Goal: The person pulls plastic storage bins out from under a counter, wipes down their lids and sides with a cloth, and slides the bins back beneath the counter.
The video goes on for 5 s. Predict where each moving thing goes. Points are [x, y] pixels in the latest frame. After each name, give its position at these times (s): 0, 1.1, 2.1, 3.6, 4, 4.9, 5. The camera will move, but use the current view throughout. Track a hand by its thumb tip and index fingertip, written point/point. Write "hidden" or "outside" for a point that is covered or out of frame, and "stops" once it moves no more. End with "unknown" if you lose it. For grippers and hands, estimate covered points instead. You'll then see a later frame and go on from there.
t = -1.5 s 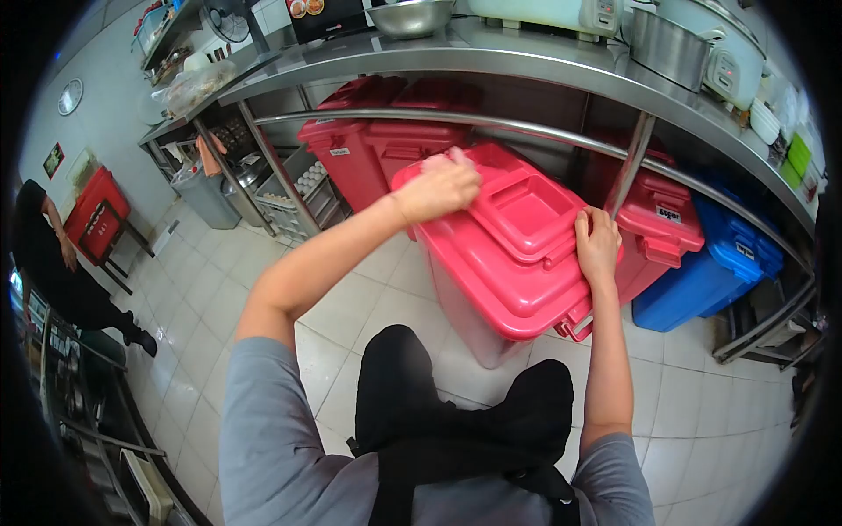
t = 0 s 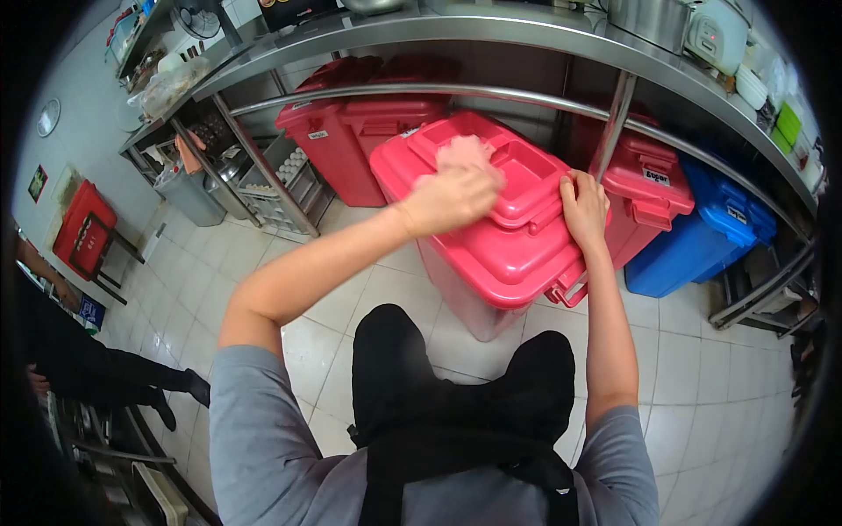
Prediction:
pink cleaning cloth: [468, 159] [435, 145] [421, 142] [402, 176] [383, 173] [447, 263] [396, 215]
left hand: [480, 207]/[484, 202] [431, 167]/[435, 154] [429, 159]/[435, 147] [423, 209]/[431, 198] [413, 206]/[417, 200] [449, 257]/[446, 247] [392, 189]/[385, 181]

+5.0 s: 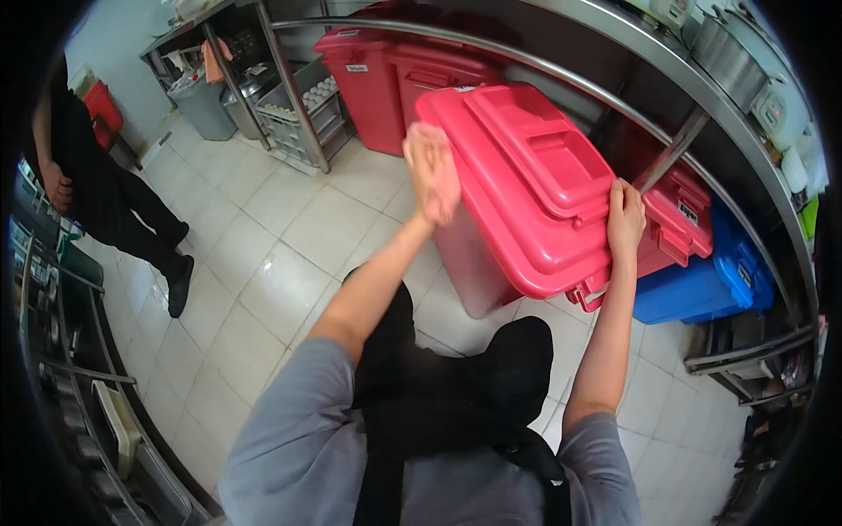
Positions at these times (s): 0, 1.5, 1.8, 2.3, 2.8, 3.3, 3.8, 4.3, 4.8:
pink cleaning cloth: [435, 168] [433, 161] [478, 273] [450, 239] [426, 157] [439, 262] [457, 288] [522, 318] [468, 219]
left hand: [439, 141]/[433, 130] [442, 188]/[432, 177] [491, 287]/[486, 263] [447, 246]/[448, 226] [436, 157]/[421, 144] [446, 254]/[446, 251] [461, 287]/[455, 282] [516, 311]/[516, 306] [495, 227]/[467, 205]
right hand: [616, 184]/[619, 182] [626, 184]/[627, 182] [630, 185]/[630, 182] [626, 185]/[626, 183] [630, 187]/[630, 184] [630, 187]/[631, 185] [625, 187]/[626, 182] [624, 187]/[620, 183] [643, 201]/[635, 202]

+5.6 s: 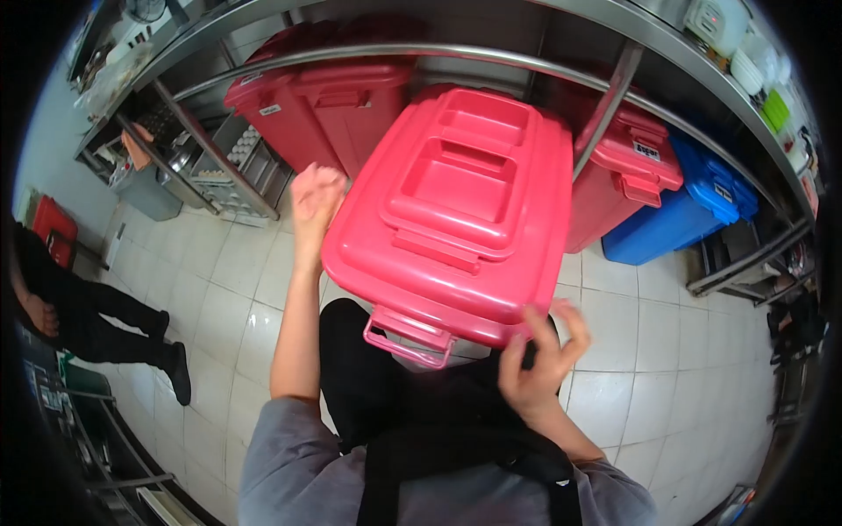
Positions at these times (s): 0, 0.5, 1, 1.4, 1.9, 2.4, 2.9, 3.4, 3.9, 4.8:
pink cleaning cloth: [317, 191] [306, 245] [373, 114] [454, 57] [456, 56] [452, 53] [576, 249] [681, 233] [677, 181] [638, 194]
red lidded storage bin: [454, 224] [459, 203] [484, 151] [483, 128] [482, 129] [492, 120] stops
red storage bin labeled sugar: [618, 171] [618, 171] [618, 171] [618, 171] [618, 171] [618, 171] [618, 171] [618, 171] [618, 171] [629, 185]
left hand: [333, 190]/[315, 166] [318, 238]/[318, 225] [386, 122]/[371, 113] [440, 55]/[439, 37] [443, 54]/[429, 36] [436, 53]/[426, 35] [563, 272]/[589, 220] [610, 138]/[584, 114] [605, 129]/[585, 110] [605, 131]/[584, 110]
right hand: [521, 333]/[529, 308] [456, 311]/[449, 293] [493, 152]/[493, 130] [502, 92]/[496, 73] [484, 114]/[490, 84] [496, 155]/[499, 158] [608, 238]/[566, 202] [669, 211]/[671, 212] [676, 174]/[675, 168] [642, 176]/[633, 176]

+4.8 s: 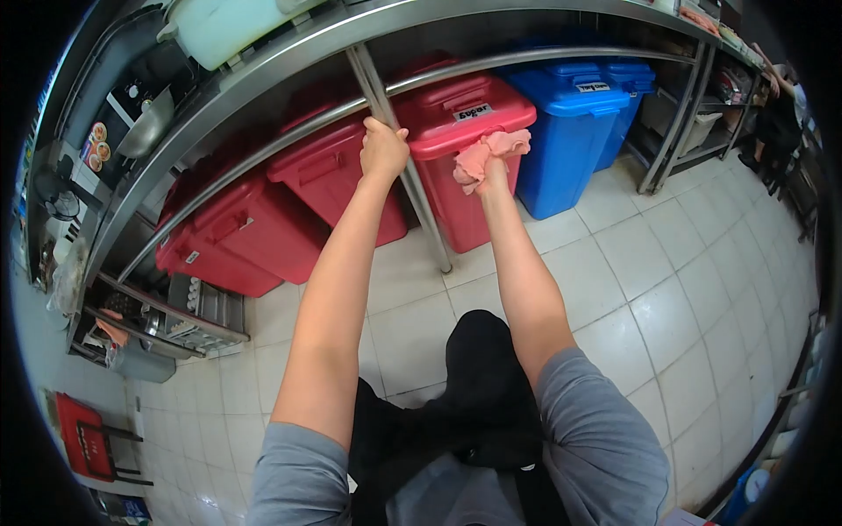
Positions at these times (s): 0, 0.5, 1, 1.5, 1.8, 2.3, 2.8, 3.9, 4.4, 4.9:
pink cleaning cloth: [489, 155] [510, 169] [571, 270] [590, 354] [676, 331] [607, 271] [539, 104] [486, 94] [415, 195] [621, 300]
red storage bin labeled sugar: [467, 155] [478, 161] [514, 199] [528, 231] [526, 232] [521, 228] [522, 225] [495, 220] [497, 238] [499, 243]
left hand: [405, 130]/[378, 127] [406, 133]/[373, 127] [410, 132]/[376, 124] [448, 234]/[427, 212] [447, 233]/[429, 210] [447, 237]/[426, 215] [452, 240]/[428, 216] [458, 270]/[435, 243] [408, 273]/[439, 261] [438, 276]/[459, 278]
right hand: [483, 137]/[473, 143] [504, 149]/[498, 163] [570, 246]/[560, 259] [582, 348]/[585, 333] [711, 304]/[703, 293] [610, 268]/[617, 234] [533, 109]/[535, 97] [482, 104]/[487, 97] [416, 212]/[417, 200] [626, 311]/[615, 296]

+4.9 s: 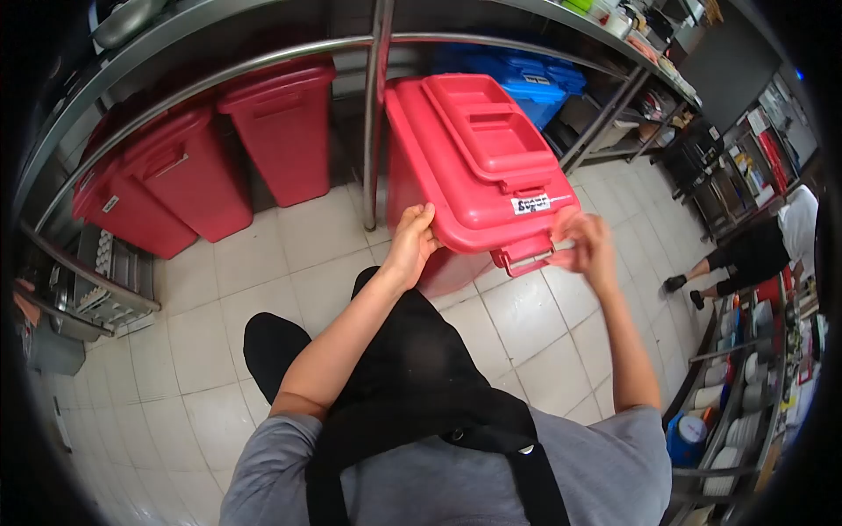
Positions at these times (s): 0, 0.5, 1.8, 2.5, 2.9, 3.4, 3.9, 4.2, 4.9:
pink cleaning cloth: [568, 231] [564, 233] [429, 308] [485, 287] [445, 297] [454, 272] [515, 212] [456, 264] [454, 266]
red storage bin labeled sugar: [474, 178] [462, 180] [453, 204] [461, 195] [434, 191] [406, 191] hidden hidden hidden
left hand: [424, 199]/[438, 205] [431, 201]/[443, 207] [372, 178]/[384, 182] [378, 193]/[383, 186] [333, 145]/[343, 152] [301, 134]/[312, 138] unknown
right hand: [571, 241]/[564, 228] [564, 236]/[566, 226] [454, 305]/[445, 292] [515, 269]/[513, 260] [457, 283]/[458, 275] [455, 274]/[465, 267] [503, 224]/[512, 212] [465, 260]/[466, 253] [464, 263]/[454, 260]

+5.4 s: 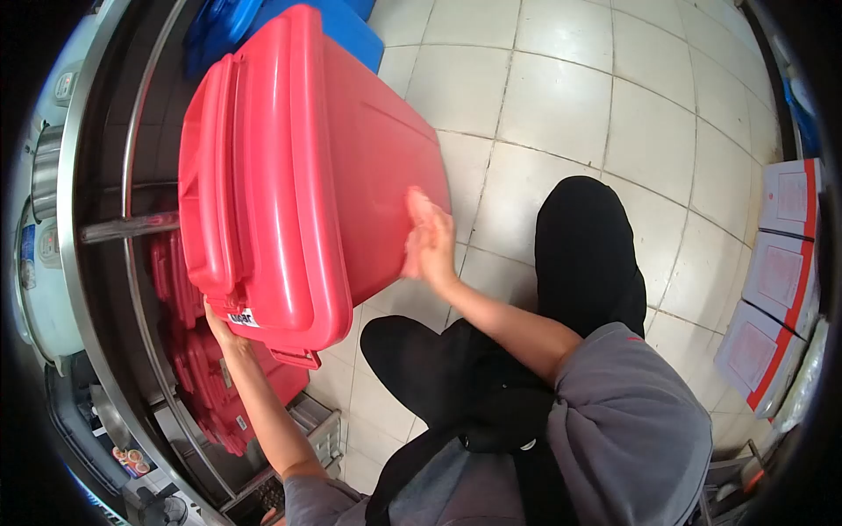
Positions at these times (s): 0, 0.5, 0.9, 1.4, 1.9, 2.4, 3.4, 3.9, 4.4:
pink cleaning cloth: [418, 234] [415, 178] [245, 73] [238, 136] [244, 74] [244, 34] [62, 231] [224, 52] [273, 38]
red storage bin labeled sugar: [309, 187] [298, 183] [295, 195] [235, 275] stops
small red inner lid: [213, 178] [213, 178] [213, 178] [213, 178] [213, 178] [206, 202] [131, 281] [163, 181] [218, 182]
left hand: [205, 292]/[218, 274] [207, 288]/[218, 273] [205, 287]/[216, 273] [117, 257]/[108, 227] [243, 173]/[211, 128] [178, 205]/[175, 177] [101, 286]/[76, 266] [124, 216]/[97, 206] [195, 195]/[174, 167]
right hand: [424, 221]/[421, 202] [421, 190]/[415, 168] [250, 79]/[245, 83] [262, 135]/[243, 135] [226, 52]/[226, 40] [227, 49]/[247, 24] [105, 220]/[58, 255] [162, 86]/[205, 61] [222, 39]/[241, 31]

